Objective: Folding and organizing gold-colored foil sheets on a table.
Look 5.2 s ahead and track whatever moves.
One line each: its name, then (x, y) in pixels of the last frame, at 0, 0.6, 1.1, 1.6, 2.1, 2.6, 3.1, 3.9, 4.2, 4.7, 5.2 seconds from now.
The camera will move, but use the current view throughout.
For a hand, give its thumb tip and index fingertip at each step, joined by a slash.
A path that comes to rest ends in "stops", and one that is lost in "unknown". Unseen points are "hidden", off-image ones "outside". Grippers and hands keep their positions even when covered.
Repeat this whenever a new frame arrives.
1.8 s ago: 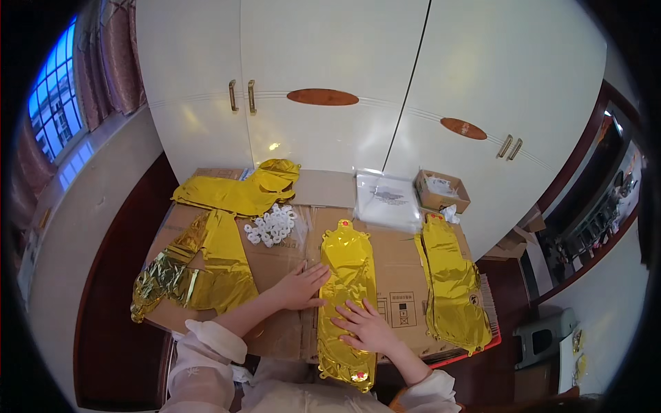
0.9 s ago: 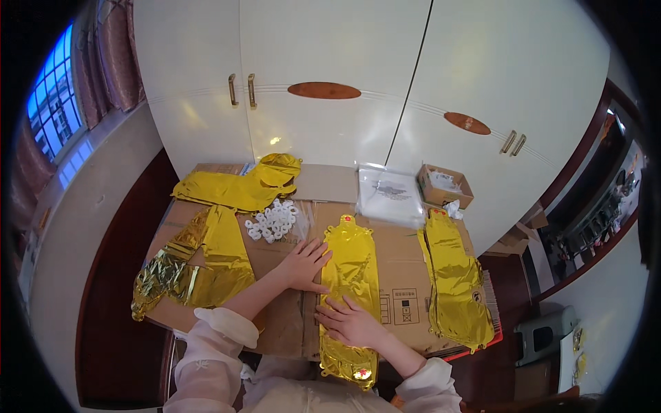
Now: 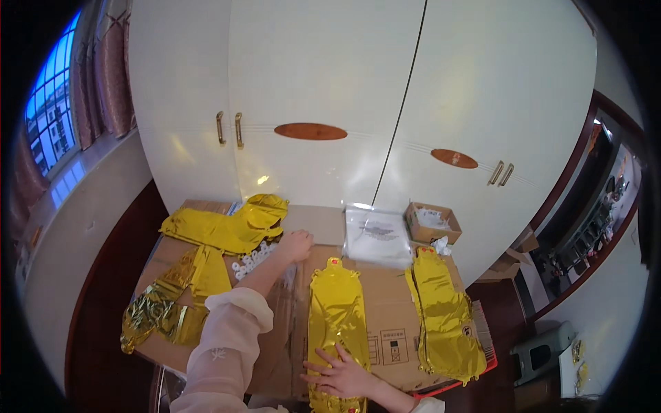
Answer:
FALL printed card with gray back: hidden hidden hidden (320, 232) (127, 398) (174, 404) (230, 397) (281, 389) (276, 392) (239, 402) (216, 412)
gray-backed card: (315, 224) (319, 224) (317, 222) (320, 234) (123, 404) hidden hidden hidden hidden hidden hidden
left hand: (311, 254)/(308, 239) (313, 247)/(315, 231) (312, 238)/(311, 232) (298, 252)/(307, 236) outside/(118, 412) outside (211, 410)/(209, 398) (249, 398)/(255, 386) (246, 405)/(251, 394) (215, 407)/(214, 393) outside/(195, 399)
right hand: (319, 388)/(304, 375) (326, 389)/(313, 372) (325, 390)/(313, 373) (328, 407)/(317, 391) outside outside (275, 404)/(268, 394) (327, 387)/(333, 386) (322, 385)/(326, 384) (283, 399)/(286, 394) (253, 410)/(242, 401)

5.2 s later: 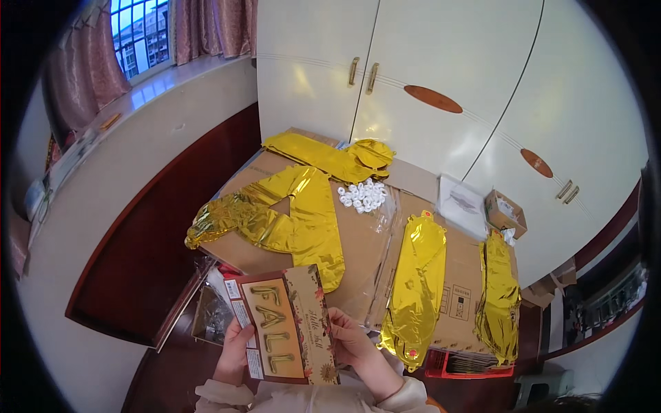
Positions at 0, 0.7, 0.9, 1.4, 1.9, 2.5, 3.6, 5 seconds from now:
FALL printed card with gray back: (281, 326) (272, 321) (279, 323) (284, 332) (266, 307) (278, 313) (383, 267) (471, 269)
left hand: (252, 326)/(255, 309) (242, 326)/(244, 310) (249, 326)/(252, 312) (253, 325)/(258, 310) (234, 312)/(233, 293) (248, 321)/(248, 303) (356, 303)/(367, 273) (399, 234)/(420, 213)
right hand: (332, 325)/(321, 315) (316, 324)/(307, 312) (323, 317)/(302, 311) (325, 335)/(305, 327) (297, 351)/(290, 332) (323, 320)/(320, 316) (358, 332)/(386, 288) (470, 307)/(462, 308)

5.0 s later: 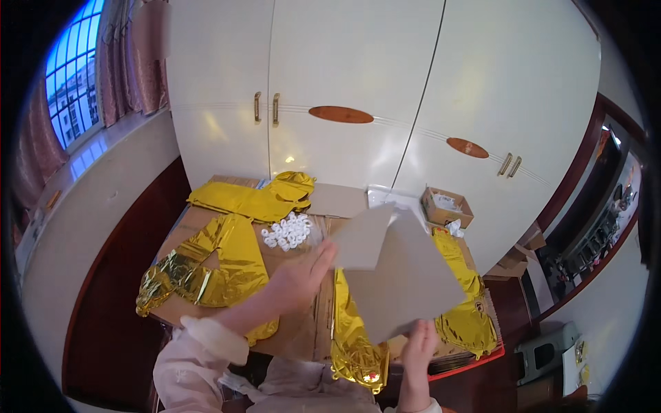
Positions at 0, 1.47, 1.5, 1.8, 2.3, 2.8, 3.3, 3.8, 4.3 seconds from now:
FALL printed card with gray back: (407, 283) (381, 309) (377, 307) (365, 305) (359, 300) (357, 296) stops
gray-backed card: (362, 237) (342, 202) stops
left hand: (319, 268)/(332, 244) (315, 256)/(313, 252) (317, 258)/(316, 252) (355, 312)/(369, 299) (353, 309)/(366, 297) (354, 307)/(370, 301) stops
right hand: (415, 321)/(408, 324) (389, 337)/(394, 325) (383, 335)/(387, 323) (371, 332)/(369, 323) (386, 350)/(386, 337) (371, 363)/(374, 349) (385, 319)/(376, 308) (389, 334)/(376, 317) (385, 377)/(365, 353)

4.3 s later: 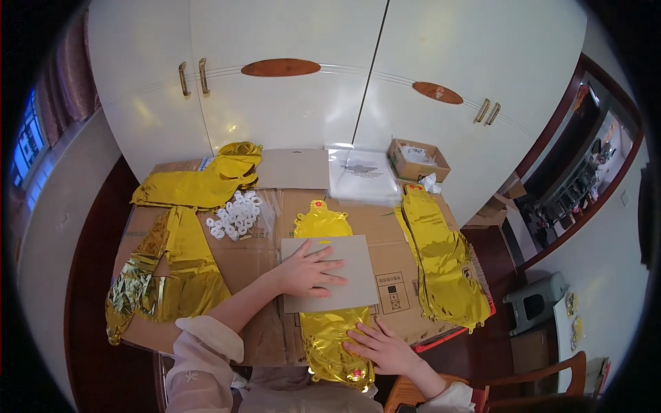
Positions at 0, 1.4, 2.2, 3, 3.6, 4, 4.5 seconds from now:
gold foil balloon: (335, 326) (327, 271) (326, 264) (325, 264) (320, 265) (324, 274) (325, 297)
FALL printed card with gray back: (328, 274) (326, 274) (326, 274) (326, 274) (324, 274) (327, 285) (326, 311)
left hand: (328, 295)/(343, 282) (276, 281)/(278, 272) (343, 341)/(357, 306) (344, 344)/(357, 305) (345, 344)/(358, 304) (348, 359)/(362, 318) (343, 386)/(360, 347)
right hand: (371, 364)/(345, 344) (347, 267)/(349, 254) (348, 270)/(353, 238) (355, 279)/(348, 254) (326, 255)/(319, 235) (329, 258)/(322, 240) (331, 285)/(326, 266)

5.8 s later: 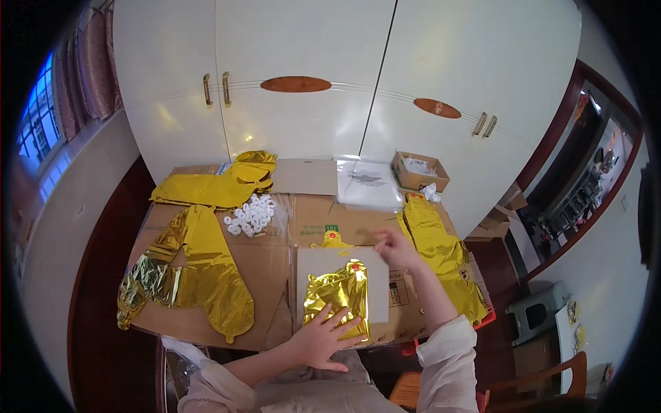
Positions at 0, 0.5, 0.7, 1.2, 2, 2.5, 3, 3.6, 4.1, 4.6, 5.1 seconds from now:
gold foil balloon: (337, 296) (333, 286) (326, 285) (329, 282) (322, 275) (321, 280) (324, 287) (341, 295) stops
FALL printed card with gray back: (344, 281) (411, 249) (409, 255) (409, 254) (409, 254) (409, 254) (409, 254) (406, 256) (402, 256) (426, 220) (339, 325)
left hand: (349, 369)/(367, 336) (349, 369)/(366, 337) (349, 368)/(366, 337) (349, 370)/(364, 338) (350, 369)/(367, 337) (349, 368)/(367, 336) (350, 368)/(366, 334) (349, 369)/(361, 334) (338, 353)/(345, 326) (318, 341)/(322, 313) (298, 354)/(320, 346)
right hand: (377, 249)/(374, 232) (448, 242)/(452, 236) (443, 253)/(445, 242) (336, 315)/(334, 289) (312, 295)/(300, 276) (318, 291)/(307, 280) (353, 254)/(356, 234) (394, 285)/(392, 252) (411, 273)/(422, 236) (450, 237)/(454, 227) (368, 366)/(356, 356)

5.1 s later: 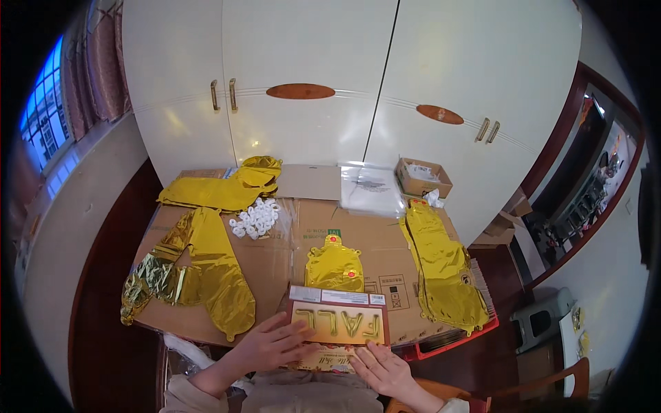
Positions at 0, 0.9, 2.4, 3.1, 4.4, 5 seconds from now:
left hand: (296, 354)/(317, 346) (285, 353)/(315, 339) (339, 358)/(338, 321) (339, 357)/(340, 321) (337, 358)/(342, 324) (334, 368)/(343, 338)
right hand: (365, 368)/(353, 358) (346, 331)/(345, 310) (354, 297)/(356, 280) (349, 262)/(351, 257) (353, 282)/(350, 265) (354, 281)/(352, 271)

